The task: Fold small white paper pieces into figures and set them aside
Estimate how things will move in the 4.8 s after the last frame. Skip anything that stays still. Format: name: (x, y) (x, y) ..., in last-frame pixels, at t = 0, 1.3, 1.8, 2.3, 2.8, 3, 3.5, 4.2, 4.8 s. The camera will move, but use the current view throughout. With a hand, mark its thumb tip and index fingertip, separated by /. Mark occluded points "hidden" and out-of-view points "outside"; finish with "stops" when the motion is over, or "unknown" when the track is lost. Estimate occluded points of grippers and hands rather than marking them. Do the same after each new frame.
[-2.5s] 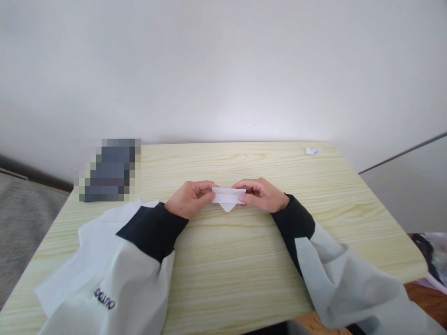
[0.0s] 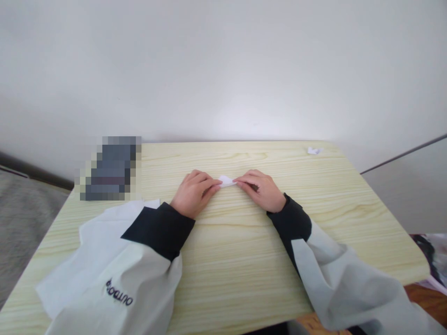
left hand: (220, 187)/(222, 183) (218, 185)/(223, 182) (218, 185)/(221, 176) (218, 185)/(220, 176) (215, 186)/(217, 177) (215, 186)/(218, 178) (216, 187)/(227, 188) (215, 189)/(222, 192) (200, 187)/(209, 195)
right hand: (239, 184)/(234, 185) (238, 183)/(231, 182) (239, 183)/(232, 180) (240, 188)/(224, 192) (252, 188)/(238, 193) (256, 188)/(243, 194) (242, 191)/(230, 190) (244, 189)/(231, 191) (246, 189)/(231, 190)

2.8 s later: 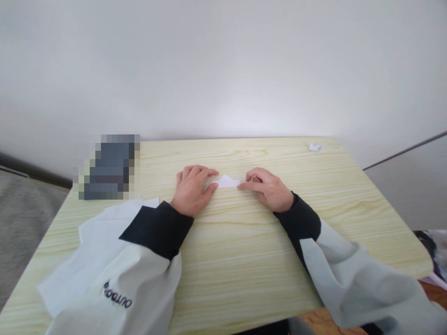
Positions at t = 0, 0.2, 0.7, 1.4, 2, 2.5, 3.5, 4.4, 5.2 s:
left hand: (215, 184)/(217, 175) (215, 184)/(218, 176) (216, 185)/(227, 186) (215, 187)/(222, 190) (200, 185)/(209, 193) (220, 185)/(219, 176) (218, 180)/(218, 183) (222, 184)/(224, 181) (218, 181)/(221, 175)
right hand: (253, 186)/(238, 191) (257, 185)/(243, 192) (242, 189)/(230, 188) (245, 187)/(231, 188) (247, 186)/(232, 188) (238, 187)/(230, 185) (232, 182)/(227, 182) (232, 182)/(226, 178) (234, 179)/(233, 180)

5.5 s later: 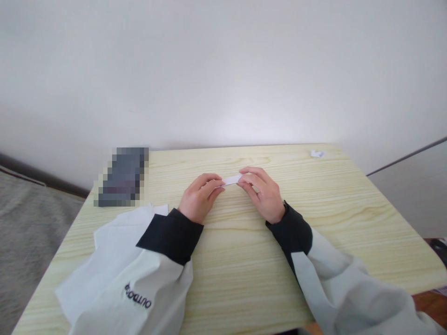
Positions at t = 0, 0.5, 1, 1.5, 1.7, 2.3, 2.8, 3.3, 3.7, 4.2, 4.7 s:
small folded white paper: (231, 180) (230, 182) (228, 188) (222, 196) (222, 197) (223, 196) (223, 196) (226, 199) (226, 200) (225, 200) (233, 182)
left hand: (223, 187)/(225, 185) (224, 187)/(222, 187) (227, 190)/(227, 191) (230, 191)/(229, 195) (230, 190)/(229, 196) (230, 195)/(229, 195) (228, 192)/(227, 194) (230, 194)/(229, 197) (230, 196)/(229, 197) (231, 196)/(229, 198) (225, 187)/(220, 181)
right hand: (242, 184)/(237, 185) (242, 185)/(237, 185) (235, 191)/(235, 185) (237, 198)/(230, 197) (238, 197)/(230, 197) (236, 197)/(237, 204) (240, 198)/(235, 202) (239, 197)/(234, 202) (235, 200)/(236, 206) (237, 198)/(236, 206) (246, 183)/(242, 191)

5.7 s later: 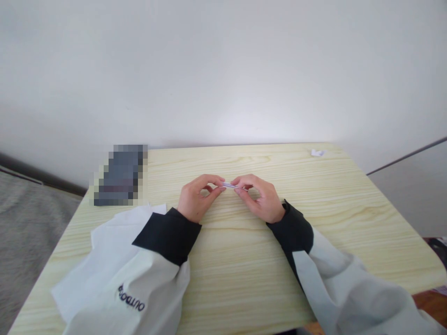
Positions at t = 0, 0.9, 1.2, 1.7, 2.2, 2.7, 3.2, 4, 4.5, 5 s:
right hand: (239, 191)/(237, 190) (238, 191)/(234, 192) (238, 191)/(235, 191) (238, 191)/(235, 192) (238, 191)/(234, 193) (238, 189)/(235, 190) (237, 191)/(234, 183) (241, 186)/(239, 176) stops

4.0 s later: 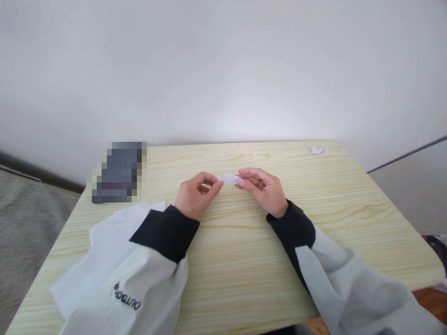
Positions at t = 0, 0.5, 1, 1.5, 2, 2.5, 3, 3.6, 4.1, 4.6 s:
right hand: (240, 184)/(238, 174) (242, 181)/(241, 178) (239, 183)/(237, 177) (241, 181)/(239, 177) (239, 185)/(236, 181) stops

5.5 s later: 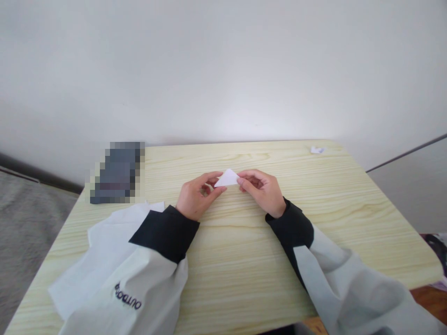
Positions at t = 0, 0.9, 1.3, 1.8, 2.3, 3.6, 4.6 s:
small folded white paper: (228, 179) (227, 178) (224, 182) (223, 179) (223, 182) (233, 187) (228, 191)
left hand: (226, 187)/(222, 174) (229, 191)/(224, 172) (228, 189)/(223, 175) (227, 188)/(225, 173) (224, 187)/(224, 172) (226, 191)/(228, 183) (226, 183)/(230, 182)
right hand: (239, 181)/(237, 177) (239, 181)/(237, 177) (234, 188)/(231, 183) (232, 190)/(230, 184) (232, 188)/(228, 186) (233, 189)/(236, 193) (239, 188)/(232, 189)

